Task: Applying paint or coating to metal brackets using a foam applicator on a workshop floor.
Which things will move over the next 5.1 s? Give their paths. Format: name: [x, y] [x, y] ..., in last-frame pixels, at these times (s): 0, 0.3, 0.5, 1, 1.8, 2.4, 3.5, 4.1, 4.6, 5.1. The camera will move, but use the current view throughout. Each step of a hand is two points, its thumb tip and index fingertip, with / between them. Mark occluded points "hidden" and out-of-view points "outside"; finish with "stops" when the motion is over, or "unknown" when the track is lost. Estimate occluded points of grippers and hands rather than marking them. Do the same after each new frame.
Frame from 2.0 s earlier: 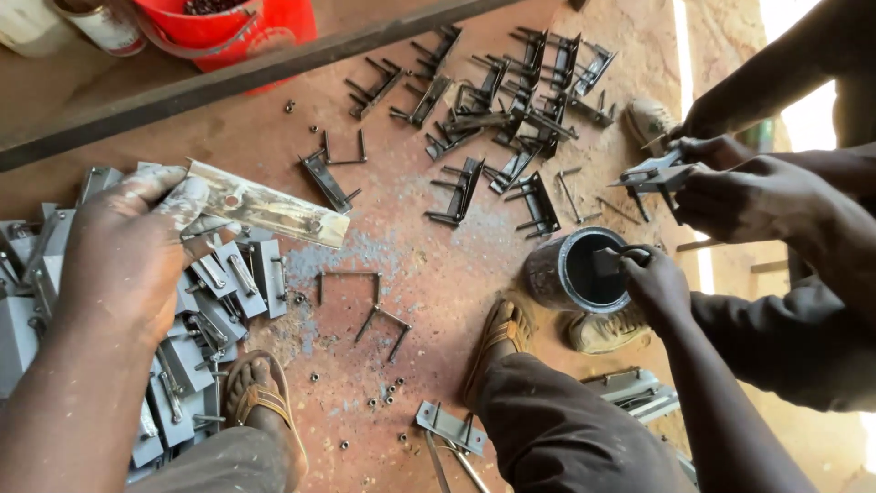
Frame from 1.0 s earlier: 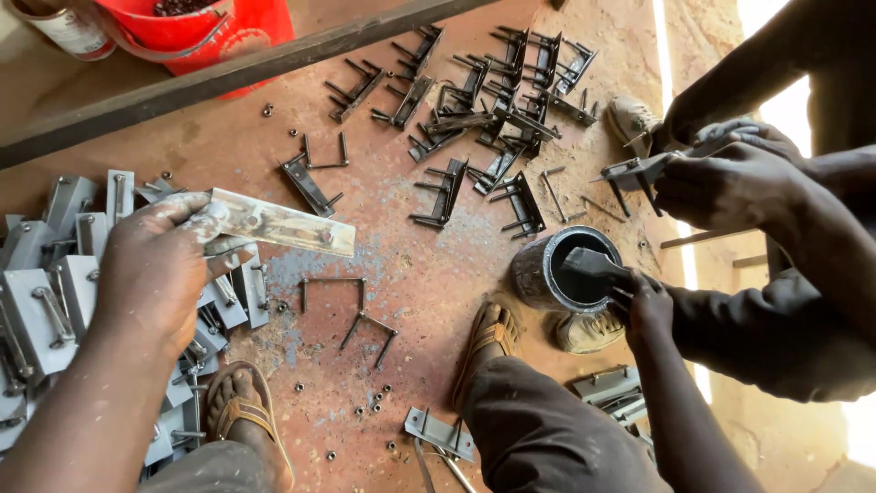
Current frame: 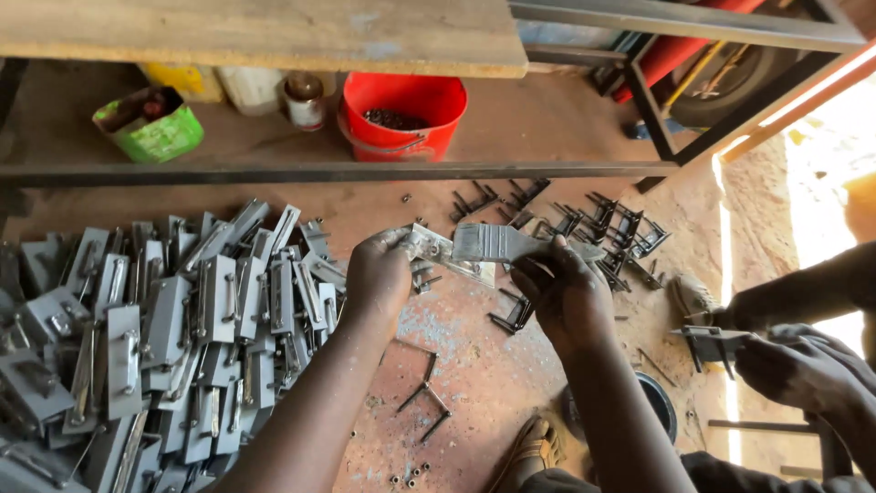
metal angle bracket with two holes: [449, 256] [468, 268] [470, 266] [437, 247] [453, 249] [452, 259] [476, 311] [439, 268] [426, 255] [403, 223]
gray paint-covered applicator brush: [520, 246] [508, 245] [522, 241] [561, 247] [555, 245] [510, 249] [531, 271] [539, 254] [542, 257] [561, 248]
left hand: [418, 238]/[425, 234] [427, 243]/[431, 240] [430, 244]/[430, 244] [390, 229]/[389, 227] [396, 237]/[403, 236] [417, 242]/[421, 241] [447, 281]/[461, 274] [398, 255]/[400, 246] [374, 235]/[372, 231] [337, 218]/[342, 209]
right hand: [555, 244]/[547, 251] [538, 231]/[536, 236] [554, 229]/[550, 233] [572, 236]/[573, 242] [583, 226]/[582, 230] [538, 232]/[535, 237] [537, 256]/[531, 258] [557, 239]/[556, 244] [560, 236]/[560, 240] [585, 235]/[584, 236]

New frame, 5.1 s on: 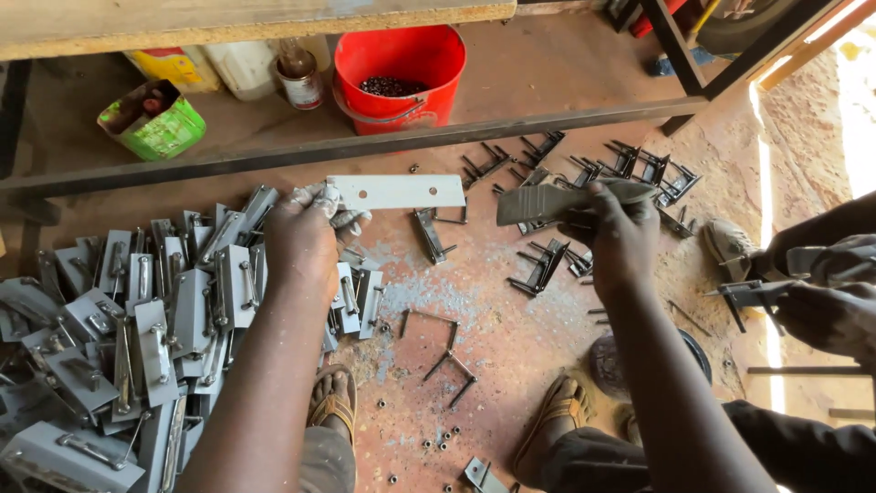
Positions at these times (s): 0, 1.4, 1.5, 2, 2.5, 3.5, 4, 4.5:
metal angle bracket with two holes: [397, 192] [422, 282] [427, 278] [406, 256] [420, 255] stops
gray paint-covered applicator brush: [568, 201] hidden hidden [564, 298] [532, 301] stops
dark square U-bolt: [456, 370] [430, 366] [434, 362] [527, 245] [466, 249] [447, 261] [471, 252] [471, 245]
left hand: [328, 194]/[333, 185] [378, 258]/[399, 250] [383, 251]/[401, 239] [361, 226]/[371, 214] [373, 230]/[383, 217] stops
right hand: [593, 184]/[592, 185] [456, 279]/[458, 275] [462, 277]/[465, 275] [530, 236]/[531, 247] [486, 239]/[491, 264] [465, 256]/[480, 276] [490, 241]/[493, 265] [499, 227]/[500, 258]

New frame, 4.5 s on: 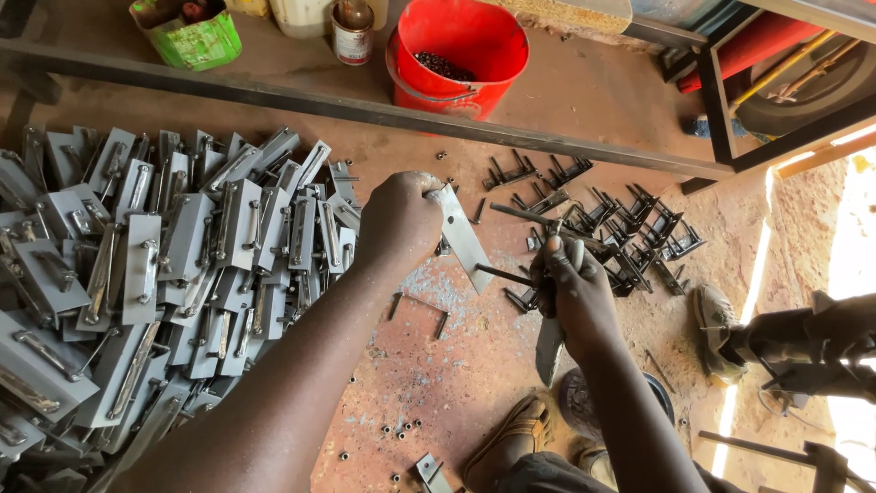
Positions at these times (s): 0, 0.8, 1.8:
metal angle bracket with two holes: [464, 238] [465, 244] [485, 337]
gray paint-covered applicator brush: [556, 318] [526, 279] [558, 285]
dark square U-bolt: [538, 248] [490, 257] [512, 317]
left hand: [428, 205]/[439, 195] [433, 208]/[444, 198] [491, 305]/[494, 331]
right hand: [551, 237]/[540, 268] [494, 267]/[503, 282] [524, 285]/[520, 271]

